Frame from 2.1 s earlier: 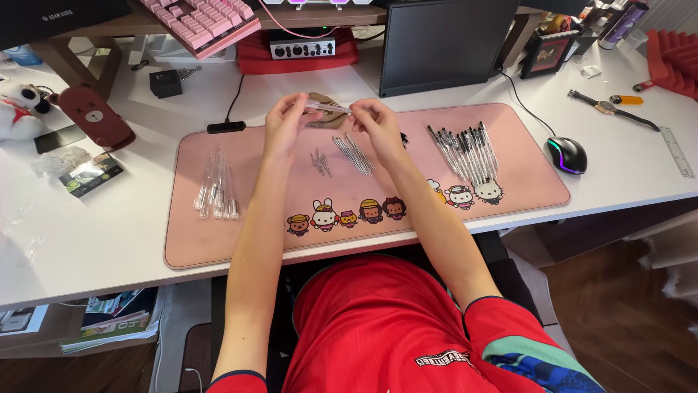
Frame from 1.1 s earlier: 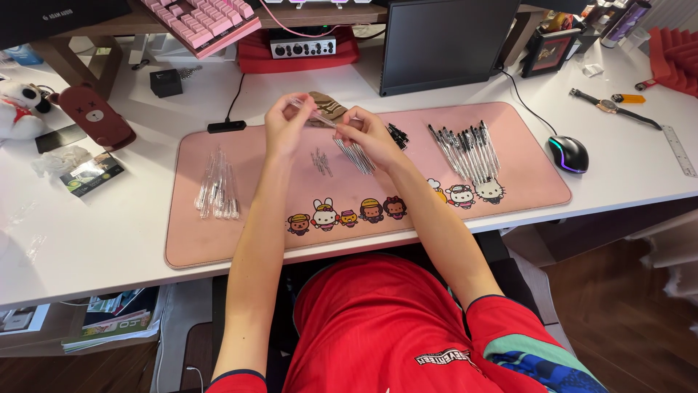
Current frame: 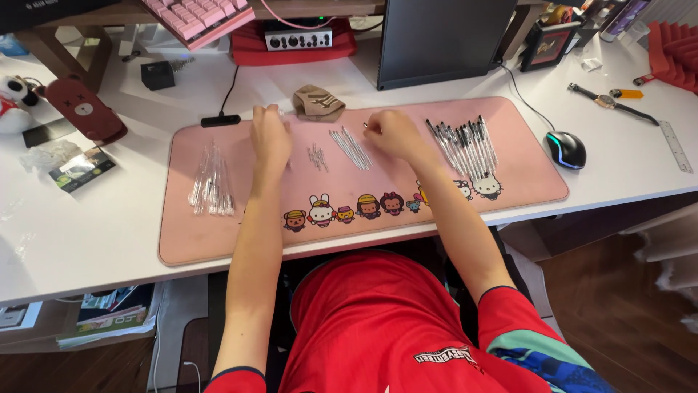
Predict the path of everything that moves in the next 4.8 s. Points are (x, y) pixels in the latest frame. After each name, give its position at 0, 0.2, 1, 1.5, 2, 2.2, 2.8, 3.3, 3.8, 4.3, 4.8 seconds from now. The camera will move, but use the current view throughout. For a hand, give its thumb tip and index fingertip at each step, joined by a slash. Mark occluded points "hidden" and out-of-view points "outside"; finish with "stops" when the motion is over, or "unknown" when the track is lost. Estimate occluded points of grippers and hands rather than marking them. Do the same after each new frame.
clear pen barrel: (280, 112) (281, 124) (285, 168) stops
white pen refill: hidden hidden hidden (335, 106) (272, 97) (274, 87) (318, 88) (330, 92) (337, 91) stops
brown patterned cloth: (318, 104) (318, 104) (318, 104) (318, 104) (307, 106) (303, 106) (319, 98) stops
left hand: (285, 125)/(276, 111) (278, 138)/(274, 130) (288, 136)/(276, 131) (302, 107)/(300, 114) (270, 92)/(273, 94) (272, 96)/(279, 100) (316, 105)/(316, 103) (324, 109)/(319, 106) (329, 114)/(331, 116) stops
right hand: (369, 134)/(369, 132) (367, 145)/(368, 145) (366, 147)/(367, 146) (338, 122)/(351, 123) (305, 104)/(307, 92) (307, 115)/(306, 99) (329, 88)/(328, 91) (324, 93)/(319, 100) (335, 86)/(330, 97) stops

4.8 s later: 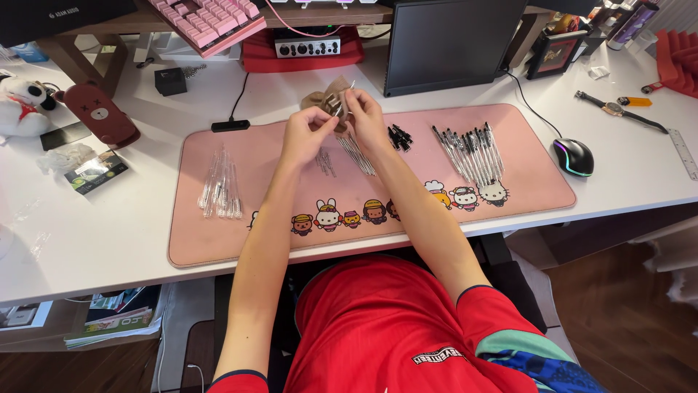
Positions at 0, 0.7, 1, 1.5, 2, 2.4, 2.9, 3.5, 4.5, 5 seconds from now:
white pen refill: (342, 102) (340, 109) (341, 110) (336, 110) (335, 127) (315, 99) (325, 106) (330, 111) (337, 98) (339, 99)
left hand: (339, 119)/(338, 121) (339, 122)/(338, 124) (340, 122)/(339, 125) (334, 117)/(330, 111) (337, 126)/(348, 122) (317, 99)/(321, 91) (330, 106)/(325, 101) (334, 111)/(316, 108) (336, 116)/(330, 113) (334, 117)/(332, 113)
right hand: (345, 91)/(341, 103) (351, 87)/(348, 101) (352, 86)/(349, 100) (341, 93)/(340, 106) (349, 90)/(345, 101) (355, 84)/(351, 98) (346, 89)/(343, 101) (332, 101)/(328, 113) (333, 102)/(328, 111) (339, 94)/(336, 109)

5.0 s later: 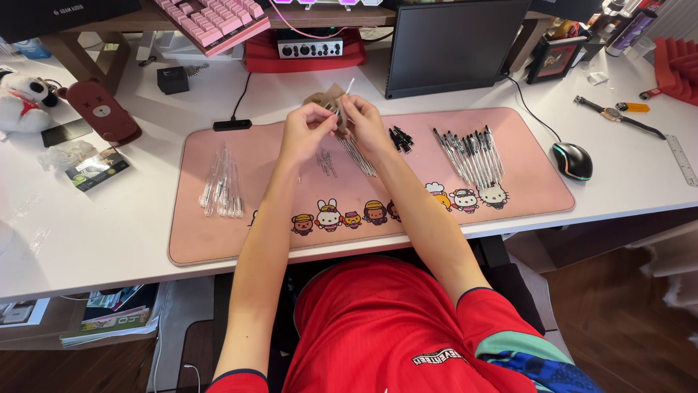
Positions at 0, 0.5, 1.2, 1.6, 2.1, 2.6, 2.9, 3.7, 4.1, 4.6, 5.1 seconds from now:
white pen refill: (342, 100) (343, 101) (344, 100) (345, 107) (343, 108) (340, 99) (341, 99) (322, 92) (320, 90) (332, 100) (349, 108)
brown patterned cloth: (329, 103) (331, 102) (330, 102) (337, 103) (349, 105) (327, 102) (327, 102) (344, 103) (334, 108) (327, 106) (327, 106)
left hand: (337, 118)/(335, 115) (338, 120)/(334, 115) (337, 119)/(336, 117) (341, 123)/(339, 120) (336, 120)/(337, 117) (336, 117)/(333, 115) (337, 118)/(334, 116) (320, 105)/(317, 104) (318, 104)/(315, 103) (328, 113)/(327, 110) (314, 116)/(306, 122)
right hand: (342, 96)/(340, 110) (339, 99)/(339, 112) (342, 99)/(337, 110) (349, 91)/(346, 104) (370, 84)/(366, 96) (335, 101)/(330, 111) (338, 100)/(335, 112) (367, 86)/(364, 81) (347, 104)/(343, 95) (343, 96)/(336, 93) (354, 98)/(356, 84)

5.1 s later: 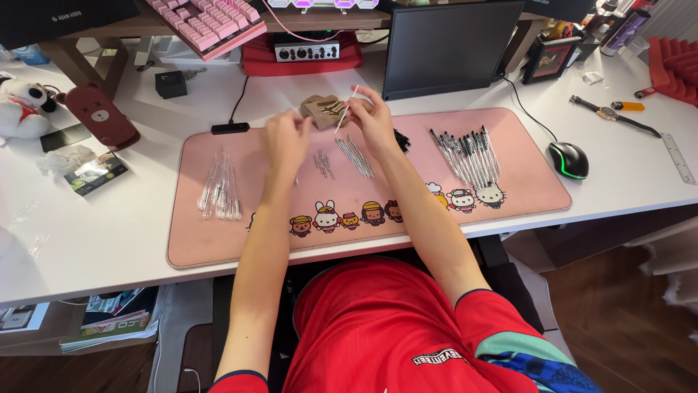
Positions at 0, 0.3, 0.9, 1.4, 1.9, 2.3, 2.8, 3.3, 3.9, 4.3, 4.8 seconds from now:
clear pen barrel: (296, 177) (293, 164) (316, 147) (324, 151) (323, 152) (322, 152) (320, 151) (321, 146) (318, 143) stops
white pen refill: (346, 110) (350, 107) (362, 101) (361, 100) (355, 104) (348, 108) (337, 119) (325, 133) (320, 136) stops
left hand: (311, 119)/(303, 125) (292, 143)/(281, 141) (323, 125)/(329, 125) (338, 132)/(341, 134) (338, 131)/(340, 134) (338, 128)/(338, 134) (337, 125)/(336, 132) (336, 123)/(335, 129) (329, 117)/(330, 123) stops
right hand: (351, 101)/(352, 87) (355, 99)/(360, 83) (370, 91)/(378, 78) (370, 90)/(379, 76) (363, 93)/(371, 78) (358, 95)/(361, 81) (349, 99)/(349, 91) (339, 103)/(336, 100) (332, 109)/(328, 105) stops

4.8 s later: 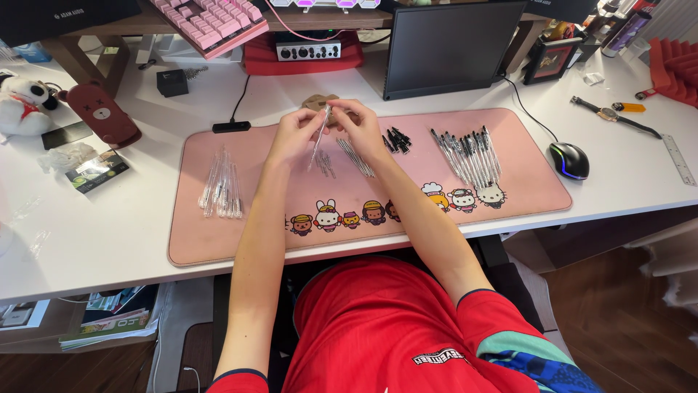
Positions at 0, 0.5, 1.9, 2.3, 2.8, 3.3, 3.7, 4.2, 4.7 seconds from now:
clear pen barrel: (318, 140) (320, 139) (314, 136) (308, 107) (306, 103) (299, 140) (297, 166) (303, 168) (303, 168)
white pen refill: (321, 134) (322, 135) (316, 133) (309, 107) (306, 103) (300, 140) hidden hidden hidden
black pen clip piece: hidden hidden hidden hidden hidden hidden hidden (387, 107) (304, 96)
left hand: (328, 112)/(329, 118) (333, 113)/(335, 122) (328, 113)/(330, 110) (304, 93)/(303, 91) (296, 91)/(294, 90) (301, 127)/(294, 111) (292, 141)/(289, 133) (302, 134)/(289, 127) (306, 101)/(307, 102)
right hand: (332, 108)/(327, 100) (333, 109)/(326, 107) (332, 109)/(328, 101) (319, 124)/(312, 116) (326, 115)/(320, 119) (362, 107)/(361, 106) (404, 132)/(408, 132) (390, 115)/(397, 111) (308, 112)/(311, 107)

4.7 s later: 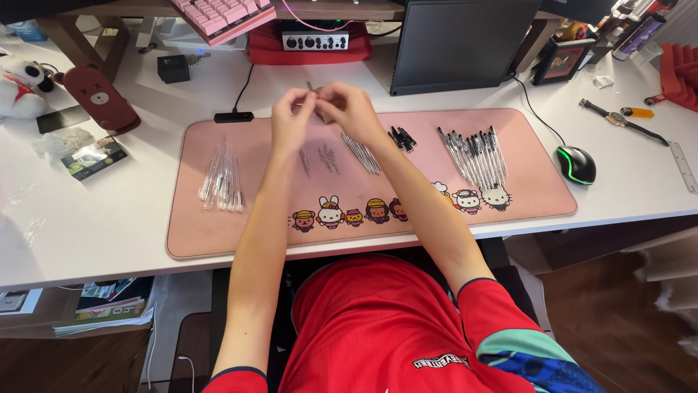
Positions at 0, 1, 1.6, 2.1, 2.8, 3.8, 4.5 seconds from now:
brown patterned cloth: (325, 109) (343, 96) (345, 90) (344, 93) (345, 95) (347, 94) (345, 100)
black pen clip piece: (311, 88) (316, 87) (332, 104) (337, 105) (331, 96) (336, 100) (331, 102)
left hand: (313, 93)/(313, 94) (313, 96)/(311, 91) (331, 106)/(329, 101) (340, 113)/(336, 105) (324, 103)/(326, 98) (336, 107)/(333, 103) (331, 100)/(327, 93)
right hand: (314, 105)/(318, 99) (349, 81)/(347, 82) (334, 98)/(333, 100) (340, 95)/(340, 107) (344, 90)/(342, 95) (348, 89)/(345, 99) (336, 104)/(338, 111)

